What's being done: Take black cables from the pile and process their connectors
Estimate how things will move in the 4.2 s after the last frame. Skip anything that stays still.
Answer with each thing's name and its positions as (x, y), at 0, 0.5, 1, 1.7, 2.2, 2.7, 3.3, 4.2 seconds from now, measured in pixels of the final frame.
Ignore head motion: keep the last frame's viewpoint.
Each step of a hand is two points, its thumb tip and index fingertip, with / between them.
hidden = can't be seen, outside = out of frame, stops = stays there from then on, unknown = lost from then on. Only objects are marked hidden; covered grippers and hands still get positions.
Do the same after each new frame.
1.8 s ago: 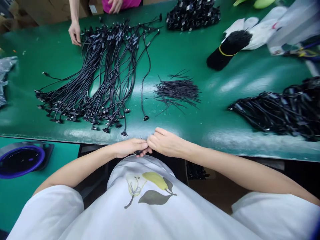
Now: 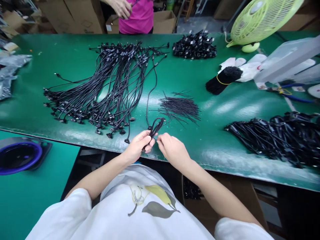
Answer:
black cable with connectors: (153, 132) (147, 139) (147, 141) (143, 128) (144, 135) (152, 131) (178, 135) (317, 116)
black cable with connectors: (155, 85) (155, 85) (155, 85) (155, 85) (155, 85) (155, 85) (155, 85) (149, 96)
black twist tie: (156, 137) hidden hidden (142, 135) (143, 135) (152, 133) hidden hidden
left hand: (153, 136)/(158, 134) (146, 143)/(148, 146) (144, 145)/(151, 144) (136, 133)/(145, 144) (143, 137)/(145, 136) (156, 134)/(158, 129) (178, 139)/(174, 147) (145, 125)/(145, 120)
right hand: (158, 141)/(158, 144) (147, 150)/(141, 146) (146, 150)/(147, 150) (143, 131)/(145, 137) (147, 134)/(149, 139) (162, 135)/(160, 136) (190, 133)/(180, 125) (269, 118)/(295, 107)

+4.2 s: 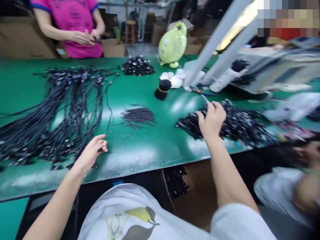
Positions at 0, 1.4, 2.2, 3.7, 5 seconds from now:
black cable with connectors: (110, 113) (109, 151) (116, 149) (123, 180) (116, 172)
left hand: (107, 143)/(107, 138) (88, 170)/(97, 170) (57, 194)/(72, 197) (101, 172)/(105, 182) (114, 186)/(118, 186)
right hand: (192, 113)/(200, 103) (99, 152)/(104, 148) (140, 122)/(141, 119) (108, 150)/(104, 148) (90, 162)/(98, 163)

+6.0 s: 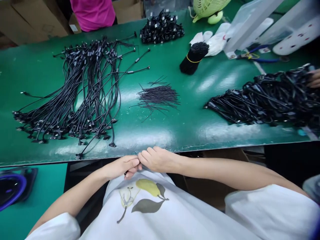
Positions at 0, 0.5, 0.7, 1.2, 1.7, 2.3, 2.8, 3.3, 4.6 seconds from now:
black cable with connectors: (134, 167) (140, 147) (132, 130) (137, 129) (129, 152) (125, 131) (124, 132) (126, 139) hidden
black cable with connectors: (91, 142) (91, 142) (91, 142) (91, 142) (91, 142) (91, 142) hidden hidden (95, 137)
black twist tie: hidden hidden (173, 92) (132, 133) (130, 134) (126, 136) (125, 138) (127, 142) hidden
left hand: (141, 160)/(139, 169) (140, 145)/(138, 153) (133, 134)/(133, 140) (135, 133)/(140, 128) (131, 149)/(135, 150) (131, 147)/(125, 127) (118, 138)/(136, 147) (127, 151)/(129, 142) (94, 145)/(98, 142)
right hand: (143, 160)/(145, 158) (148, 136)/(148, 136) (173, 93)/(171, 95) (140, 134)/(139, 135) (131, 154)/(128, 152) (128, 140)/(132, 145) (127, 138)/(132, 143) (129, 144)/(133, 148) (177, 109)/(174, 96)

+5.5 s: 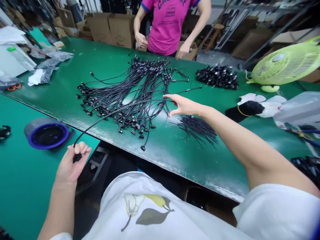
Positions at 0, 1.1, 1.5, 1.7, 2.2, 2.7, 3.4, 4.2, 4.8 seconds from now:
black cable with connectors: (118, 110) (155, 124) (162, 144) (162, 145) (165, 156) (170, 155) (171, 160) (171, 156) (182, 145)
left hand: (71, 145)/(75, 155) (124, 126)/(130, 121) (158, 150)/(159, 156) (158, 146)/(159, 154) (165, 160)/(163, 165) (170, 158)/(168, 165) (173, 158)/(165, 167) (170, 157)/(166, 164) (181, 148)/(180, 146)
right hand: (167, 111)/(164, 96) (183, 150)/(179, 148) (166, 141)/(165, 141) (169, 136)/(167, 142) (170, 135)/(164, 139) (174, 131)/(170, 137) (177, 162)/(168, 155) (200, 147)/(196, 145) (188, 151)/(184, 152)

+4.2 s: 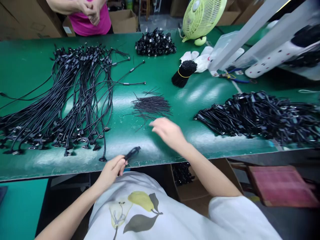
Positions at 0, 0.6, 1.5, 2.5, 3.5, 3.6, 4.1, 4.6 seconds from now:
black cable with connectors: (130, 155) (131, 142) (124, 163) (115, 158) (115, 151) (114, 150) (124, 165) (129, 153)
black twist tie: hidden (137, 144) hidden (115, 157) (116, 155) (115, 153) hidden hidden
left hand: (127, 158)/(127, 166) (128, 147)/(133, 141) (126, 165)/(124, 171) (106, 147)/(126, 154) (113, 147)/(118, 141) (117, 145)/(119, 140) (129, 148)/(132, 149) (132, 154)/(136, 146)
right hand: (153, 131)/(151, 129) (141, 143)/(140, 144) (124, 170)/(129, 167) (118, 154)/(122, 159) (120, 156)/(124, 160) (122, 153)/(124, 146) (124, 146)/(121, 145) (125, 133)/(121, 133)

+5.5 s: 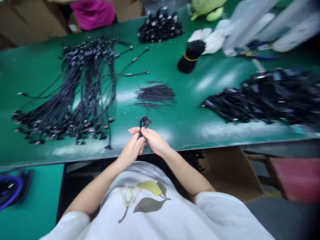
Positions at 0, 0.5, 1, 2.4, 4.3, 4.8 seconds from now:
black cable with connectors: (142, 129) (293, 69) hidden hidden hidden hidden
black cable with connectors: (109, 123) (94, 119) (88, 121) (30, 90) (104, 113) (112, 145)
left hand: (142, 138)/(144, 140) (99, 139)/(100, 130) (95, 143)/(97, 143) (27, 173)/(41, 173) (62, 153)/(71, 157) (70, 164)/(82, 165)
right hand: (142, 125)/(132, 132) (282, 69)/(279, 79) (168, 107)/(157, 101) (7, 56)/(32, 71) (160, 117)/(157, 120) (127, 131)/(128, 128)

